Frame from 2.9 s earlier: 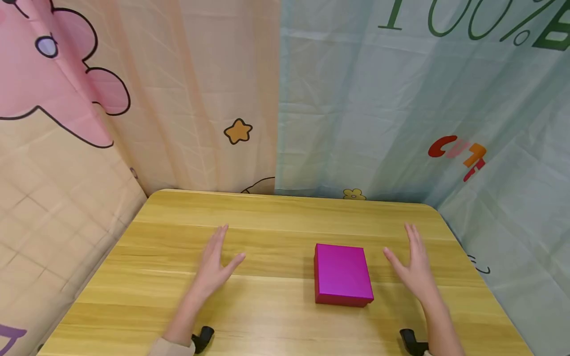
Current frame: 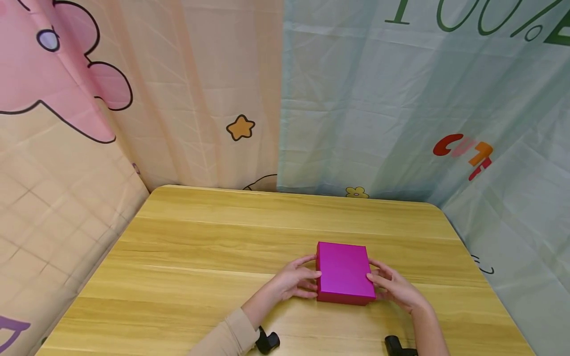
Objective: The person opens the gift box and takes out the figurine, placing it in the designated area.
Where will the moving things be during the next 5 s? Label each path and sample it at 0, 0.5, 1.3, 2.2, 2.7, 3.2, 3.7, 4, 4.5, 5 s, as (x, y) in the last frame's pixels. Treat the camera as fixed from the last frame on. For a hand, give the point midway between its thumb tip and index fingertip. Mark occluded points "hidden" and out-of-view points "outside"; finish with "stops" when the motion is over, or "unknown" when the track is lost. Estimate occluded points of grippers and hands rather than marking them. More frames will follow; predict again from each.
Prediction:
magenta gift box lid: (346, 270) (346, 269) (349, 263) (348, 252) (350, 246) (346, 251) (345, 252) (349, 252) (359, 256) (375, 257)
left hand: (318, 266) (318, 266) (319, 259) (320, 250) (318, 244) (318, 241) (315, 238) (318, 239) (328, 244) (344, 245)
right hand: (368, 269) (369, 269) (374, 262) (374, 249) (378, 243) (374, 247) (372, 248) (374, 249) (384, 253) (401, 256)

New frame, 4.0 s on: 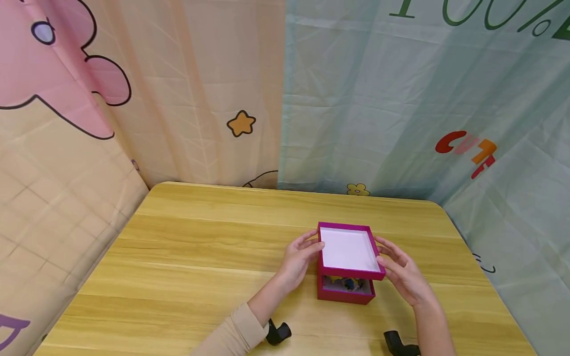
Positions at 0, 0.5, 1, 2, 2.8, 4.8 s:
magenta gift box lid: (350, 250) (360, 255) (376, 256) (411, 266) (424, 271) (416, 285)
left hand: (319, 237) (329, 242) (346, 243) (381, 253) (399, 258) (393, 284)
right hand: (375, 248) (386, 252) (403, 255) (439, 271) (455, 279) unknown

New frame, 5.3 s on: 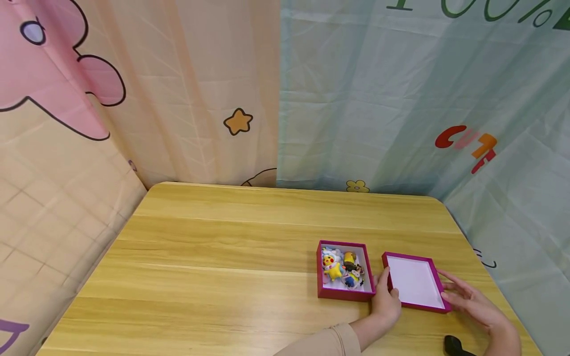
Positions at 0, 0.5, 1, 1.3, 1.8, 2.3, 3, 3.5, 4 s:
left hand: (394, 281) (403, 277) (411, 266) (395, 259) (368, 259) (346, 261) (334, 265) stops
right hand: (440, 284) (450, 280) (461, 264) (444, 260) (409, 259) (383, 263) (367, 265) stops

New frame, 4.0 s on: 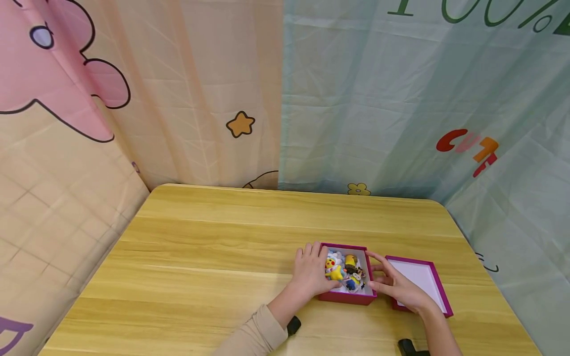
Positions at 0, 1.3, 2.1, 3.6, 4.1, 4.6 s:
yellow Pikachu figurine with white hood: (334, 266) (336, 265) (319, 246) (292, 237) stops
left hand: (333, 268) (338, 269) (321, 247) (293, 236) stops

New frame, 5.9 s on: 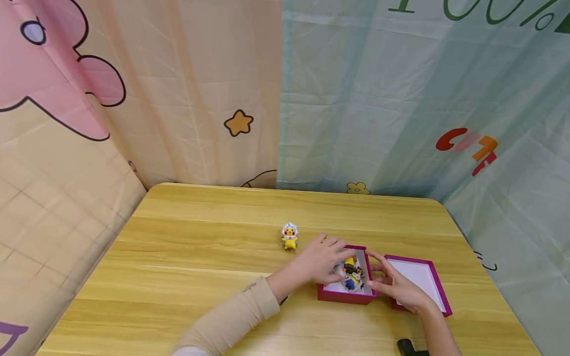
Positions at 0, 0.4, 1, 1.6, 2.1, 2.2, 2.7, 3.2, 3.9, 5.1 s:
blue and yellow figurine: (353, 281) (353, 281) (353, 281) (353, 281) (353, 282) (353, 282) (352, 276) (346, 264) (313, 241) (265, 238)
left hand: (349, 267) (354, 279) (356, 284) (359, 284) (359, 285) (359, 285) (357, 281) (348, 263) (315, 240) (266, 236)

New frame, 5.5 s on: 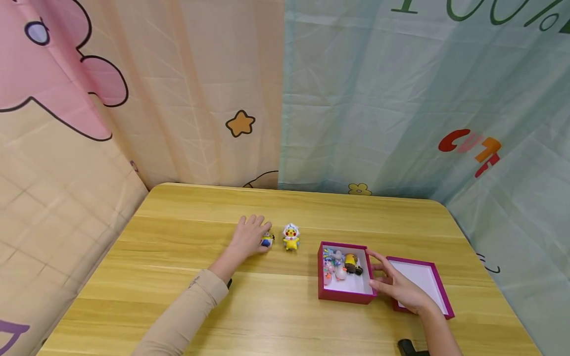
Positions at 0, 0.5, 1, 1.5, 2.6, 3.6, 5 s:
left hand: (267, 239) (268, 240) (268, 240) (268, 237) (320, 252) (350, 269) (349, 268)

